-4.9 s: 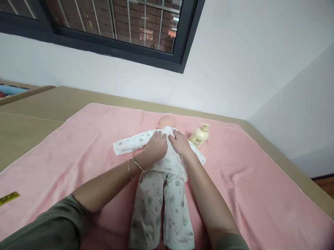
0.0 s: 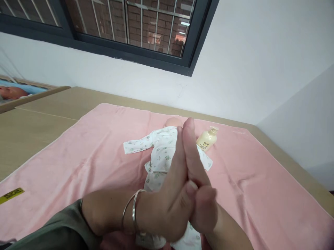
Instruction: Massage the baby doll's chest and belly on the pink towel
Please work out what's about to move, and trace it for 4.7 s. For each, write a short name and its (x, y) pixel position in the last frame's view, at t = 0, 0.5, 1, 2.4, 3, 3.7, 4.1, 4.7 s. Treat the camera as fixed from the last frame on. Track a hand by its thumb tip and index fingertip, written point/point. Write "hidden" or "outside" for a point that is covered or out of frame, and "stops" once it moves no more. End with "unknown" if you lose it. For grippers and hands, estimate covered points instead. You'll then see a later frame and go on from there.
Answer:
baby doll in white patterned pajamas: (163, 163) (163, 163) (163, 163) (168, 164) stops
right hand: (176, 184)/(190, 130) (105, 237)/(155, 163) (205, 148)/(217, 117) (172, 140)/(174, 133) (170, 142)/(170, 133) (174, 138)/(175, 137) (179, 135)/(178, 137) (177, 136)/(177, 136)

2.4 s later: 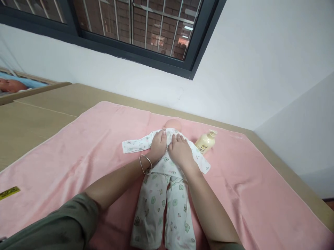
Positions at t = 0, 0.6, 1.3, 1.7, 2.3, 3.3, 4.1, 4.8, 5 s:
left hand: (164, 131)/(168, 132) (165, 132)/(168, 130) (169, 138)/(169, 131) (173, 144)/(173, 136) (170, 143)/(170, 135) (171, 140)/(169, 136) (171, 141)/(170, 136) (172, 141)/(171, 140) (170, 136)/(168, 140)
right hand: (171, 141)/(173, 134) (170, 143)/(170, 134) (174, 140)/(175, 138) (179, 136)/(177, 138) (176, 137)/(176, 137) (175, 137)/(176, 138) (176, 137)/(177, 137) (176, 137)/(176, 138) (172, 140)/(170, 139)

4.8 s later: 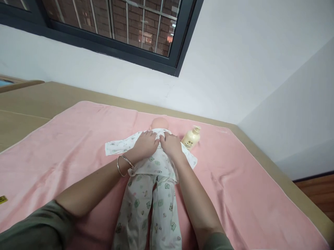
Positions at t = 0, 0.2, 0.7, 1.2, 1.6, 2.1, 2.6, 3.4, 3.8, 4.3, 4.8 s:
left hand: (158, 139)/(157, 138) (156, 134)/(155, 139) (157, 134)/(155, 135) (157, 135)/(156, 131) (157, 140)/(157, 133) (156, 139)/(156, 134) (155, 136)/(155, 136) (155, 137)/(156, 133) (151, 131)/(152, 130) (148, 127)/(151, 123) (149, 124)/(151, 120)
right hand: (162, 135)/(163, 136) (157, 139)/(157, 137) (160, 134)/(163, 136) (160, 133)/(163, 135) (161, 134)/(164, 131) (161, 138)/(160, 137) (160, 139)/(160, 138) (159, 137)/(161, 132) (157, 135)/(160, 127) (154, 138)/(157, 130) (155, 138)/(157, 128)

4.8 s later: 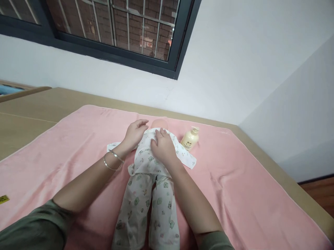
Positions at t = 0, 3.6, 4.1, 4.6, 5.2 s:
baby doll in white patterned pajamas: (153, 163) (163, 165) (163, 165) (163, 165) (152, 165)

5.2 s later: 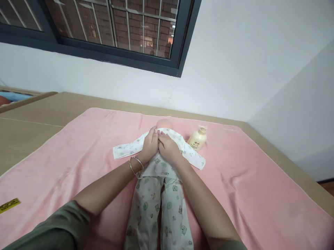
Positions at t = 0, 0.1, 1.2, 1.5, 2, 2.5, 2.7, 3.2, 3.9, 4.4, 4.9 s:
left hand: (157, 130)/(159, 126) (157, 131)/(159, 127) (160, 136)/(160, 129) (160, 134)/(163, 134) (163, 139)/(163, 135) (163, 143)/(164, 135) (159, 140)/(160, 133) (162, 142)/(162, 134) (158, 136)/(159, 136) (161, 141)/(161, 141) (162, 142)/(163, 139)
right hand: (160, 139)/(154, 132) (160, 140)/(155, 132) (167, 135)/(169, 131) (163, 142)/(167, 135) (166, 138)/(168, 133) (167, 137)/(166, 134) (158, 141)/(160, 135) (165, 137)/(169, 131) (163, 145)/(165, 135) (167, 141)/(168, 134) (170, 137)/(168, 136)

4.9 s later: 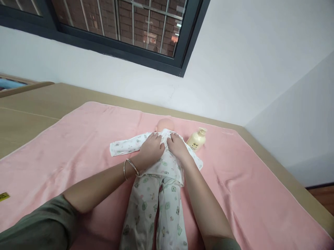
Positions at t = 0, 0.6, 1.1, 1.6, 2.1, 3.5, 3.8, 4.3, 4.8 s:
left hand: (161, 142)/(162, 138) (160, 137)/(158, 134) (162, 140)/(161, 134) (161, 143)/(161, 135) (162, 142)/(160, 135) (156, 138)/(158, 133) (157, 138)/(158, 133) (164, 126)/(170, 122) (183, 121)/(196, 126)
right hand: (169, 137)/(168, 135) (166, 137)/(168, 131) (167, 139)/(168, 132) (167, 138)/(169, 133) (168, 138)/(168, 135) (163, 138)/(164, 131) (166, 136)/(166, 129) (192, 127)/(192, 117) (197, 131)/(197, 122)

